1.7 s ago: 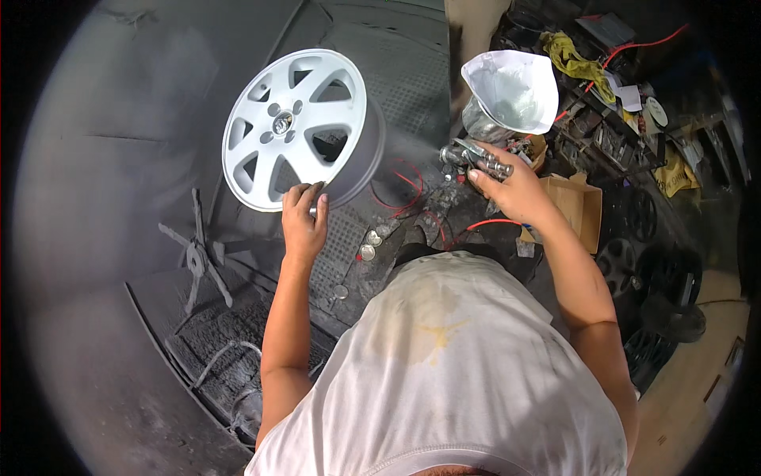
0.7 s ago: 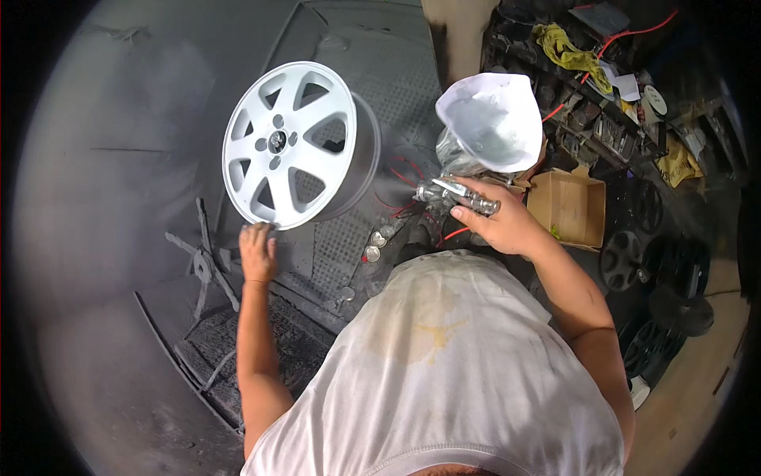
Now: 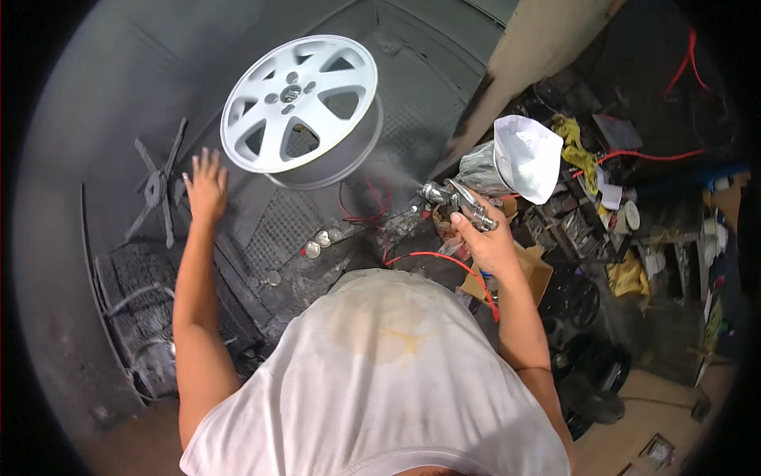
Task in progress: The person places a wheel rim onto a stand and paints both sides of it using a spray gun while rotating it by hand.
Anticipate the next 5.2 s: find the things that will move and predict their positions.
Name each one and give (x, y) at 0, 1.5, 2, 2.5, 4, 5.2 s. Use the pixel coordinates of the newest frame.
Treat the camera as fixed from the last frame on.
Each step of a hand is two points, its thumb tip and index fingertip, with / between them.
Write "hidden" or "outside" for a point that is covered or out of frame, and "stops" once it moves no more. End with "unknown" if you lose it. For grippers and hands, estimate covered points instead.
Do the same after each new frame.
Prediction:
silver-white alloy wheel rim: (300, 105) (293, 110) (292, 113) (291, 104) (307, 114) (307, 121)
metal spray gun with paint cup and paper filter: (476, 190) (487, 190) (494, 173) (422, 197) (400, 28) (425, 45)
left hand: (223, 170)/(215, 152) (217, 199)/(229, 163) (302, 191)/(296, 167) (277, 194)/(265, 169) (258, 181)/(270, 179) (236, 162)/(254, 156)
right hand: (453, 216)/(455, 189) (463, 218)/(464, 187) (464, 200)/(466, 171) (407, 238)/(397, 199) (371, 65)/(385, 47) (403, 80)/(408, 54)

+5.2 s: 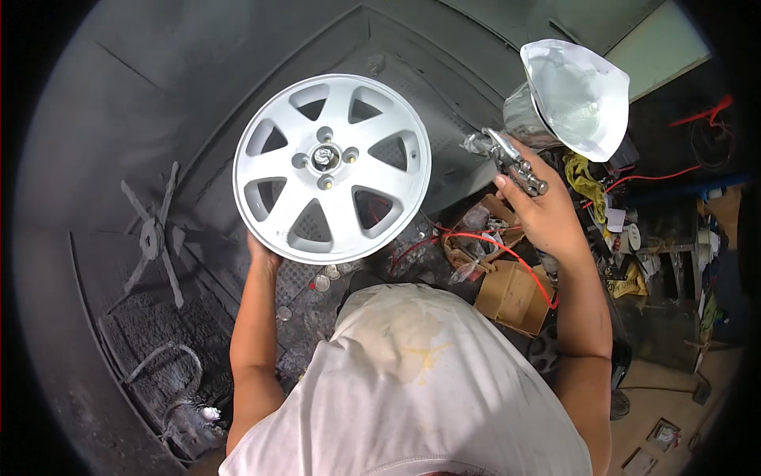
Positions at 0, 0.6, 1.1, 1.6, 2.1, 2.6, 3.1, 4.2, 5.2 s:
metal spray gun with paint cup and paper filter: (523, 138) (504, 157) (512, 161) (449, 180) (413, 251) (452, 217) (455, 234) (440, 235) (413, 135)
left hand: (252, 216)/(271, 207) (308, 252)/(329, 248) (262, 228)/(275, 222) (270, 226)/(287, 225) (329, 258)/(339, 252) (298, 243)/(303, 236) (340, 260)/(348, 253) (350, 253)/(355, 247) (394, 259)/(400, 261)
right hand: (500, 178)/(499, 139) (480, 202)/(476, 160) (495, 206)/(491, 166) (439, 234)/(426, 196) (421, 301)/(395, 261) (450, 263)/(432, 224) (453, 282)/(436, 244) (455, 284)/(432, 237) (418, 197)/(406, 147)

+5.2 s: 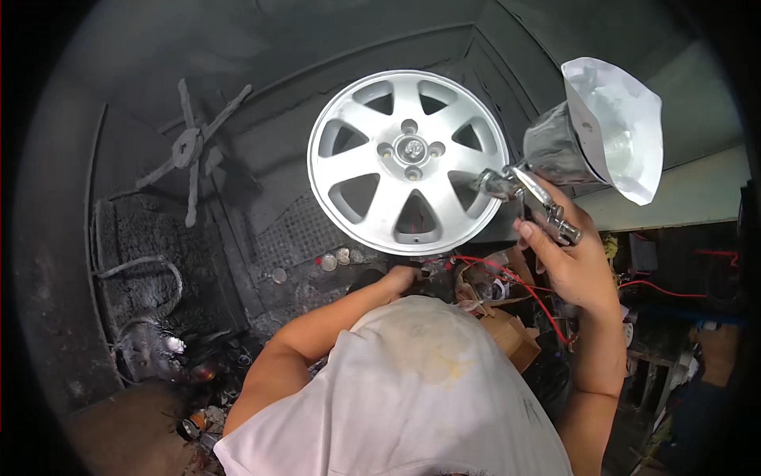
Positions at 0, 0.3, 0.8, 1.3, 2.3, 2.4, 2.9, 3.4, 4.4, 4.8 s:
metal spray gun with paint cup and paper filter: (542, 178) (554, 176) (535, 98) (535, 94) (567, 156) (568, 181) (489, 213) (553, 129) (544, 161) (588, 177)
left hand: (425, 270)/(427, 274) (385, 249)/(393, 243) (366, 240)/(359, 226) (395, 255)/(399, 243) (406, 259)/(412, 256) (440, 282)/(440, 267) (401, 246)/(410, 243) (338, 212)/(350, 212) (410, 247)/(410, 241) (380, 243)/(384, 237)
right hand: (526, 231)/(527, 184) (538, 224)/(536, 176) (512, 129)/(507, 104) (514, 128)/(509, 107) (550, 189)/(544, 162) (553, 217)/(549, 186) (480, 265)/(467, 224) (533, 170)/(534, 131) (520, 197)/(526, 158) (564, 200)/(571, 170)

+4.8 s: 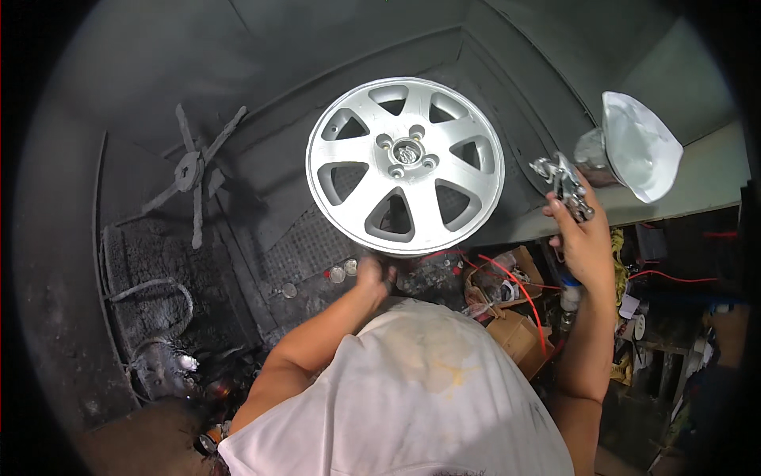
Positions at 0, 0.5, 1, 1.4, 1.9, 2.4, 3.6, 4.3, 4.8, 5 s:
metal spray gun with paint cup and paper filter: (579, 174) (539, 218) (514, 226) (592, 198) (549, 250) (532, 180) (176, 335) (257, 357) (423, 353) (498, 335)
left hand: (380, 255)/(384, 249) (392, 234)/(401, 234) (390, 262)/(397, 257) (404, 277)/(413, 269) (444, 330)/(444, 323) (383, 376)/(376, 368) (368, 441)/(373, 441) (276, 415)/(279, 414) (356, 411)/(375, 400) (367, 368)/(373, 361)
right hand: (554, 202)/(561, 168) (528, 275)/(520, 218) (509, 288)/(494, 238) (563, 231)/(573, 191) (532, 294)/(532, 254) (506, 226)/(505, 181) (179, 359)/(175, 336) (273, 382)/(255, 361) (412, 394)/(400, 354) (480, 374)/(479, 327)

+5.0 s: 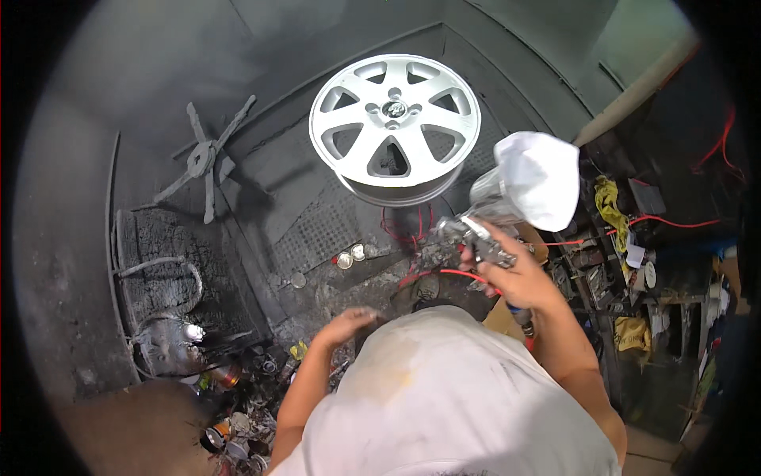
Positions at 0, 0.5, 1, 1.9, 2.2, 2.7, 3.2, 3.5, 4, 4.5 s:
metal spray gun with paint cup and paper filter: (490, 224) (521, 135) (461, 76) (499, 92) (524, 125) (562, 141) (539, 132) (541, 146) (545, 137) (543, 145)
left hand: (373, 320)/(380, 315) (337, 209)/(341, 205) (328, 160)/(336, 165) (363, 197)/(371, 197) (375, 200)/(383, 199) (381, 198)/(386, 196) (346, 173)/(360, 179) (320, 162)/(331, 161) (345, 183)/(362, 191) (309, 160)/(327, 159)
right hand: (482, 269)/(469, 221) (522, 175)/(508, 137) (448, 105)/(451, 85) (489, 119)/(490, 97) (520, 149)/(516, 128) (541, 159)/(545, 139) (518, 155)/(521, 129) (528, 166)/(533, 142) stops

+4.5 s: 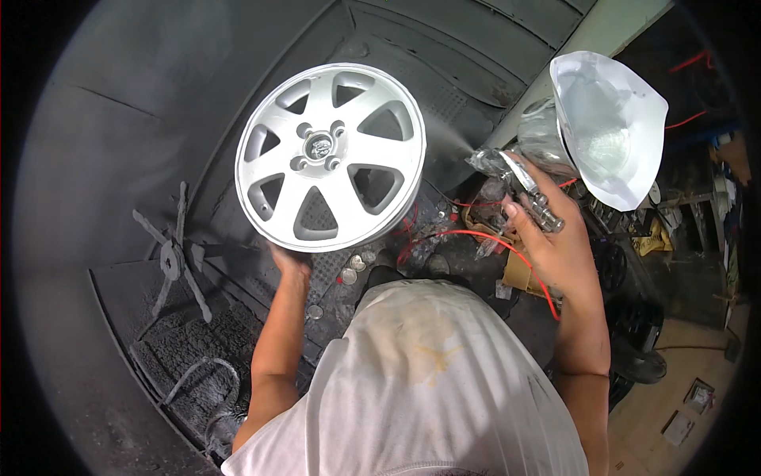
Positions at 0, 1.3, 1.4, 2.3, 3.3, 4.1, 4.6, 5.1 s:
silver-white alloy wheel rim: (327, 154) (330, 156) (331, 158) (350, 176) (323, 176) (325, 165) (317, 170) (300, 175)
metal spray gun with paint cup and paper filter: (528, 169) (512, 209) (510, 208) (544, 205) (474, 236) (452, 247) (448, 253) (455, 213)
left hand: (269, 230)/(286, 216) (312, 240)/(334, 235) (302, 234)/(323, 230) (308, 240)/(325, 234) (351, 255)/(353, 245) (379, 253)/(382, 244) (355, 243)/(363, 241) (337, 251)/(338, 241)
right hand: (509, 208)/(509, 163) (501, 252)/(497, 207) (496, 253)/(490, 208) (536, 254)/(528, 203) (474, 279)/(458, 234) (460, 295)/(437, 255) (457, 300)/(431, 259) (459, 259)/(440, 214)

